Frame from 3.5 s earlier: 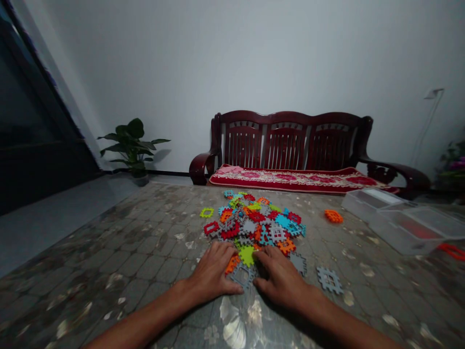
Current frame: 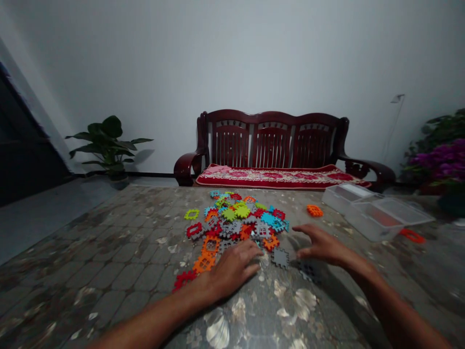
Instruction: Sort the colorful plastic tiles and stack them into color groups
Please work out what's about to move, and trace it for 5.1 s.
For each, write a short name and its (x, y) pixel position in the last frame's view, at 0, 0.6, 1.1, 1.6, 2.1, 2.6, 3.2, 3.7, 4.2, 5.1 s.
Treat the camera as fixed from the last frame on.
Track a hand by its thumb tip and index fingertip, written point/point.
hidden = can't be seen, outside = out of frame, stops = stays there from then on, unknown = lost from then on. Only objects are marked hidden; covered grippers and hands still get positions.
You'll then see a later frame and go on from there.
orange plastic tile: (271, 243) (271, 243) (271, 243) (271, 243) (271, 243) (271, 243) (271, 243) (271, 243) (268, 248) (295, 221)
gray window tile: (309, 271) (301, 258) (280, 222) (270, 225) stops
solid gray tile: (280, 258) (285, 256) (239, 209) hidden hidden hidden hidden hidden hidden hidden
left hand: (258, 265)/(264, 258) (280, 261)/(278, 260) (235, 204)/(239, 203) (220, 190)/(219, 190) unknown
right hand: (297, 253)/(288, 231) (310, 271)/(298, 258) (278, 224)/(280, 222) (279, 212)/(277, 208) (276, 214)/(272, 209) (275, 214)/(271, 210) (271, 217)/(268, 212) (271, 219)/(268, 212) (272, 243)/(277, 240) (297, 226)/(294, 210)

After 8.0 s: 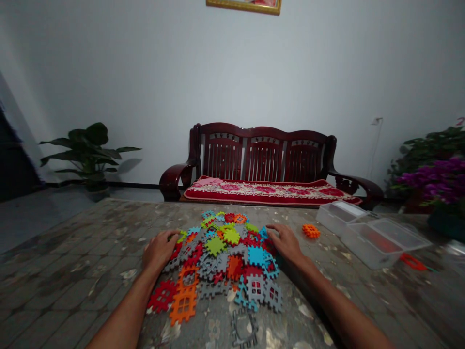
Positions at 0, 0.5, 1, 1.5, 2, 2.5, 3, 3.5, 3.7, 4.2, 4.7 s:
solid blue tile: (258, 256) (258, 256) (258, 256) (258, 256) (258, 256) (258, 256) (258, 256) (257, 258) (268, 235) (279, 235) (280, 235)
lime green tile: (252, 228) (251, 227) (258, 225) (291, 234) (291, 233) (296, 233) stops
right hand: (268, 231)/(264, 228) (249, 233)/(249, 221) (262, 224)/(260, 218) (295, 236)/(291, 226) (290, 235)/(284, 227) (261, 241)/(259, 232) (259, 245)/(256, 236) (252, 267)/(248, 240) (266, 245)/(265, 225) (285, 239)/(283, 226) (296, 238)/(292, 232)

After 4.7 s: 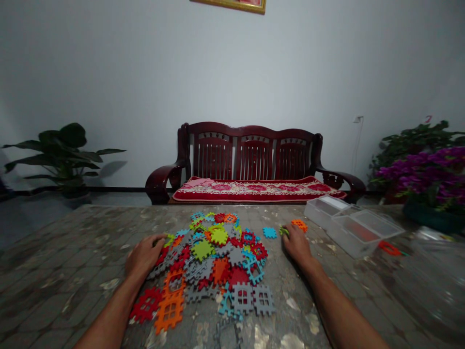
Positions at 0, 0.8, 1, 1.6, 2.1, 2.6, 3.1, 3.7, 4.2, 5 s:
solid lime green tile: (219, 236) (219, 236) (219, 236) (219, 236) (214, 236) (264, 230) (271, 237) (286, 229) stops
right hand: (285, 234)/(282, 229) (272, 235)/(269, 232) (267, 232)/(262, 228) (246, 240)/(243, 231) (216, 246)/(215, 225) (266, 238)/(263, 220) (271, 241)/(275, 226) (286, 233)/(291, 221) (286, 232)/(290, 222) (271, 237)/(268, 234)

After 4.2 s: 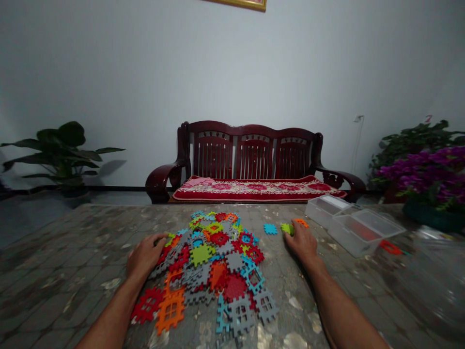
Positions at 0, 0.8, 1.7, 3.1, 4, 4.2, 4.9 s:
right hand: (287, 231)/(291, 221) (272, 236)/(269, 233) (288, 235)/(286, 229) (300, 227)/(301, 223) (284, 230)/(286, 224) (284, 231)/(285, 226) (266, 237)/(264, 235)

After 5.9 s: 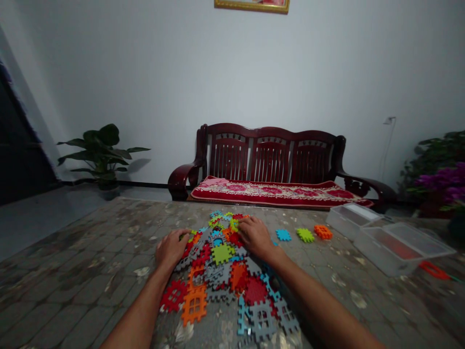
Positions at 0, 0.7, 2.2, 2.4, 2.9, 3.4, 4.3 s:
lime green cutout tile: (235, 225) (289, 245) (305, 231) stops
lime green plastic tile: hidden (255, 231) (255, 231) (255, 231) (255, 231) (255, 229) (281, 244)
right hand: (239, 231)/(237, 232) (298, 245)/(294, 240) (306, 234)/(310, 230) (302, 234)/(310, 228) (302, 235)/(308, 224) (259, 230)/(253, 225) (290, 248)/(285, 239)

